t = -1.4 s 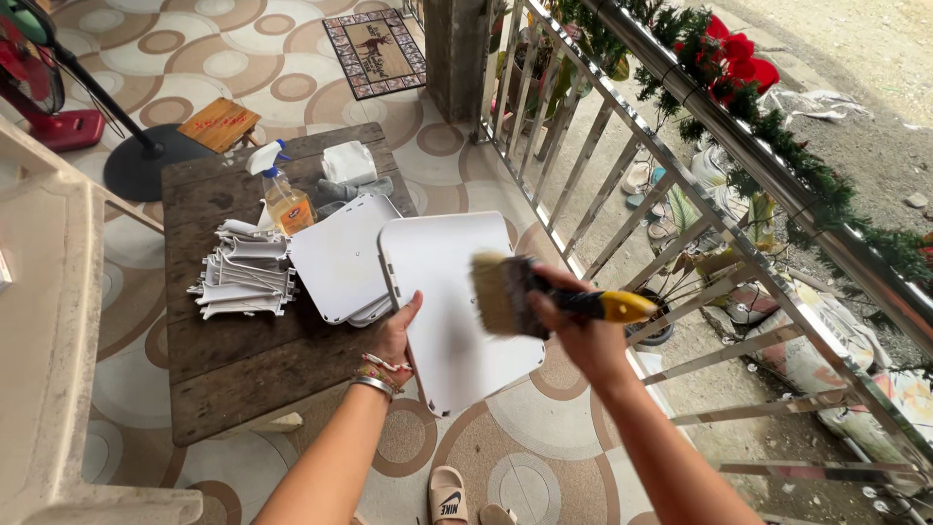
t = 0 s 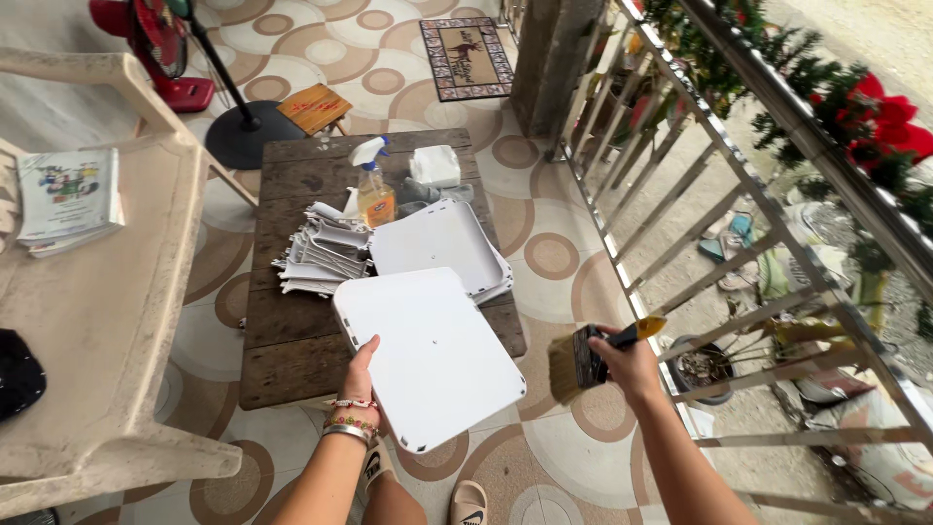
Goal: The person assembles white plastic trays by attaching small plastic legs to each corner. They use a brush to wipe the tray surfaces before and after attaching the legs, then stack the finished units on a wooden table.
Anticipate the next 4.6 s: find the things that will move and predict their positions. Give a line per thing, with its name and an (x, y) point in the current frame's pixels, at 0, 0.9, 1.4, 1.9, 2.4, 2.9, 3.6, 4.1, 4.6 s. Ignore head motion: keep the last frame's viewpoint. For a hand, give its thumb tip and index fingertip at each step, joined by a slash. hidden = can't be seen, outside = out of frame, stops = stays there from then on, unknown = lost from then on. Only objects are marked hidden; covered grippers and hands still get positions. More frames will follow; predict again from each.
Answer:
white square plastic tray: (432, 354) (446, 250) (433, 250) (393, 253) stops
paintbrush with yellow-tipped handle: (598, 353) (500, 264) (476, 230) (443, 254) stops
left hand: (378, 336)/(394, 341) (445, 297)/(445, 301) (419, 308)/(427, 323) (345, 299)/(341, 300) (154, 482)/(158, 478) outside outside outside outside
right hand: (593, 340)/(596, 328) (530, 294)/(542, 289) (514, 251)/(513, 259) (428, 283)/(428, 293) (235, 394)/(236, 400) outside outside outside outside

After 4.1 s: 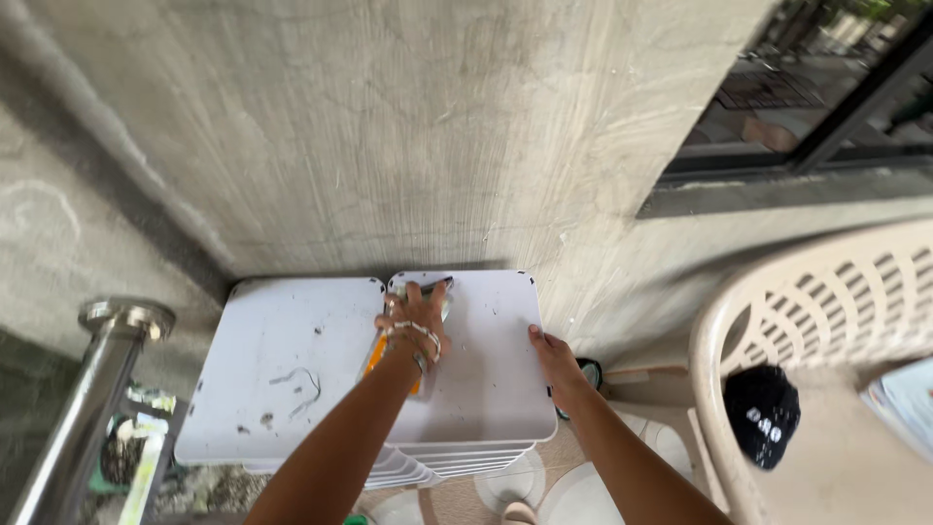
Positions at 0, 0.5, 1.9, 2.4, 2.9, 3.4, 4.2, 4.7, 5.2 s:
orange and white packet: (408, 335) (465, 327) outside outside outside (833, 483) (824, 468) stops
white tiered plastic rack: (469, 416) (498, 449) outside outside outside outside outside outside outside
white square plastic tray: (466, 357) (526, 399) outside outside hidden hidden outside outside outside
left hand: (442, 343)/(440, 286) (463, 317)/(488, 289) outside outside (739, 509)/(729, 505) (826, 492)/(817, 481) outside outside outside
right hand: (532, 326)/(520, 338) (616, 399)/(595, 409) outside outside outside outside outside outside outside

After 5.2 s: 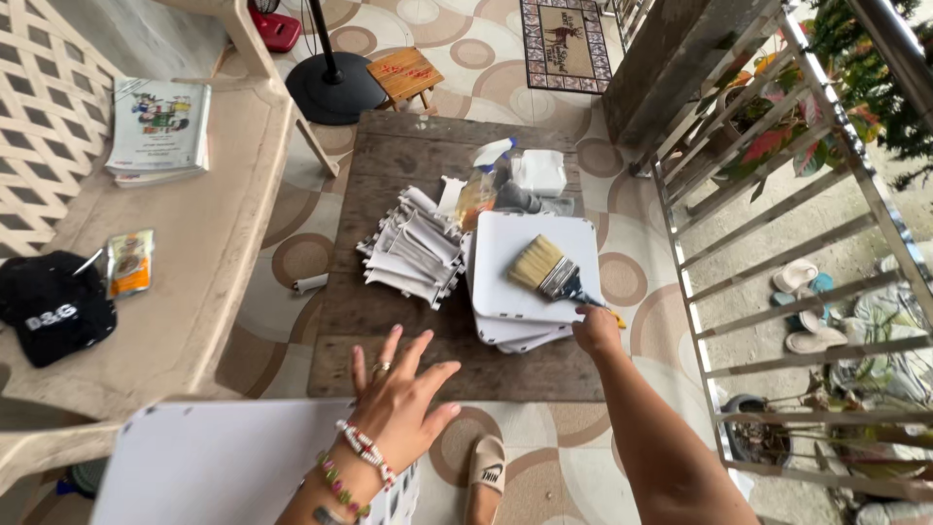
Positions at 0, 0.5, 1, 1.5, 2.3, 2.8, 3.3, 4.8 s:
paintbrush with yellow-tipped handle: (561, 279) (566, 271) (461, 401) outside (123, 495) (59, 499) outside outside
left hand: (456, 411)/(456, 362) (414, 367)/(413, 335) (175, 483)/(170, 440) outside/(119, 522) outside outside outside outside
right hand: (578, 324)/(580, 311) (601, 309)/(613, 297) (552, 321)/(555, 298) outside/(219, 508) (111, 462)/(118, 418) (59, 502)/(45, 462) outside outside

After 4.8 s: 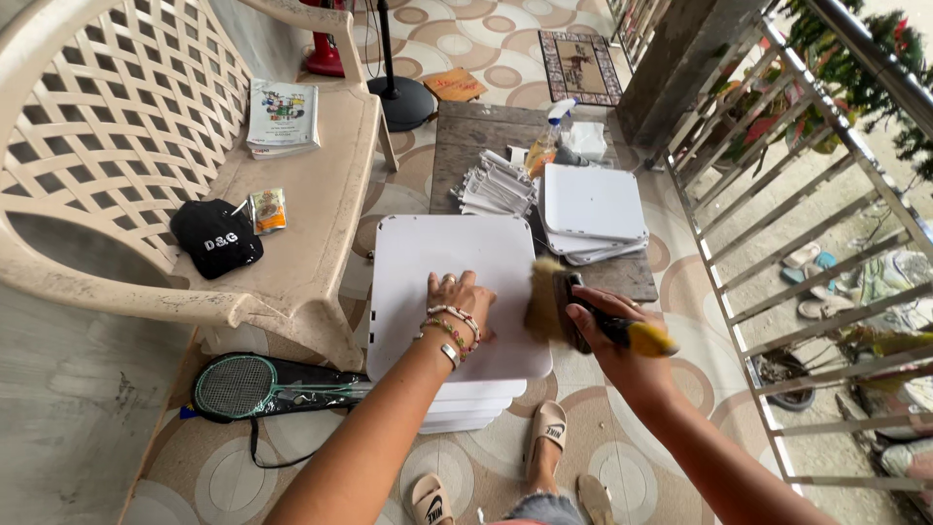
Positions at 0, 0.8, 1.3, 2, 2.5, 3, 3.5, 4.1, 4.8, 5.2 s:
paintbrush with yellow-tipped handle: (586, 314) (426, 328) (409, 330) (616, 261) (579, 219) (457, 200) (542, 224) (510, 242) (529, 242) (529, 242)
white square plastic tray: (458, 296) (458, 296) (458, 296) (458, 296) (458, 296) (458, 296) (458, 296) (458, 296) (440, 322) (433, 333)
left hand: (491, 342)/(489, 306) (443, 225)/(429, 238) (489, 245)/(439, 260) (506, 245)/(457, 268) (477, 231)/(442, 250) (498, 357)/(468, 307) (503, 262)/(475, 203) (521, 245)/(470, 211) (521, 268)/(485, 232) (517, 265)/(489, 240)
right hand: (575, 307)/(579, 285) (417, 324)/(417, 312) (396, 364)/(375, 355) (576, 262)/(589, 276) (553, 229)/(552, 218) (437, 187)/(439, 181) (529, 206)/(539, 212) (534, 240)/(526, 256) (492, 268)/(490, 256) (502, 264)/(496, 259)

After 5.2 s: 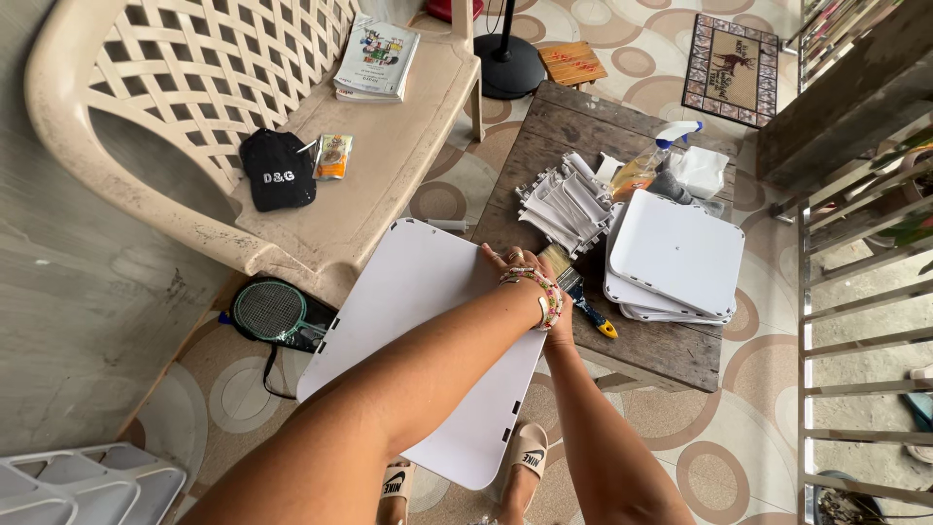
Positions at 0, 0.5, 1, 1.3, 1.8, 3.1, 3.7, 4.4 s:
white tiered plastic rack: (430, 365) (430, 365) (430, 365) (430, 365) (430, 365) (430, 365) (448, 400) (451, 393)
white square plastic tray: (430, 350) (430, 341) (445, 339) (434, 339) (439, 342) (474, 339) stops
left hand: (547, 306)/(528, 265) (552, 305)/(530, 250) (559, 367)/(582, 292) (525, 465)/(529, 418) (526, 522)/(487, 480) (415, 351)/(418, 312) (417, 350)/(421, 312) (397, 333)/(393, 313)
right hand: (538, 289)/(534, 280) (536, 275)/(537, 266) (545, 343)/(564, 304) (494, 433)/(505, 394) (526, 449)/(516, 445) (354, 413)/(359, 332) (321, 410)/(348, 345) (324, 335)/(351, 327)

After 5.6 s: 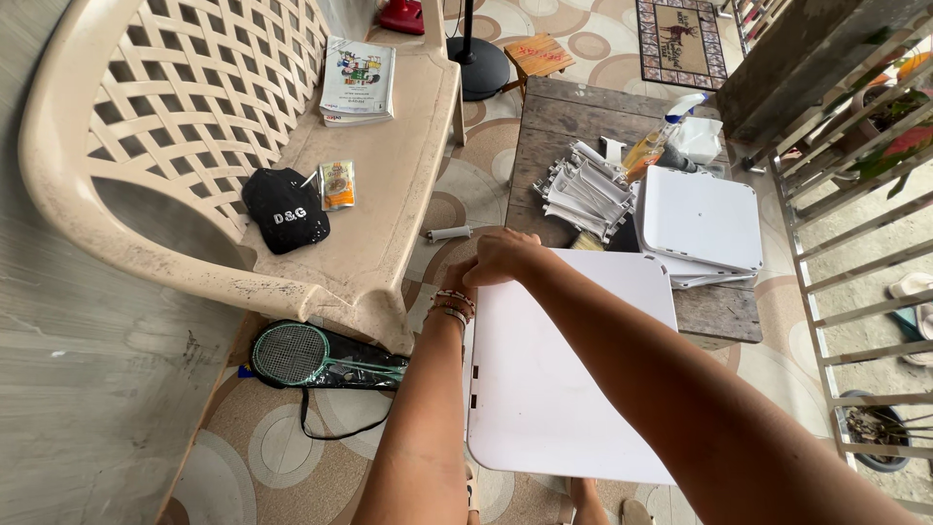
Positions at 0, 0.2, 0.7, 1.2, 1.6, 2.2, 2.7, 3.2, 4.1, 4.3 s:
white tiered plastic rack: (561, 379) (557, 384) (526, 376) (531, 358) (531, 358) (531, 358) (531, 358) (532, 374) stops
white square plastic tray: (569, 360) (568, 365) (601, 351) (768, 247) (778, 182) (692, 211) (708, 220) stops
small white plastic leg: hidden hidden hidden hidden hidden hidden (616, 278) (623, 284) (650, 281) (682, 334)
left hand: (480, 268)/(486, 259) (479, 265)/(482, 260) (489, 270)/(482, 257) (584, 229)/(582, 224) (647, 223)/(639, 232) (642, 226)/(640, 230) (573, 257)/(575, 254) (539, 374)/(562, 322) (534, 362)/(560, 319) (543, 384)/(567, 325)
right hand: (475, 280)/(494, 275) (472, 280)/(493, 273) (494, 272)/(500, 229) (826, 112)/(830, 104) (924, 203)/(853, 215) (753, 252)/(725, 246) (679, 267)/(680, 260) (603, 287)/(613, 293) (641, 288)/(637, 285) (657, 344)/(646, 327)

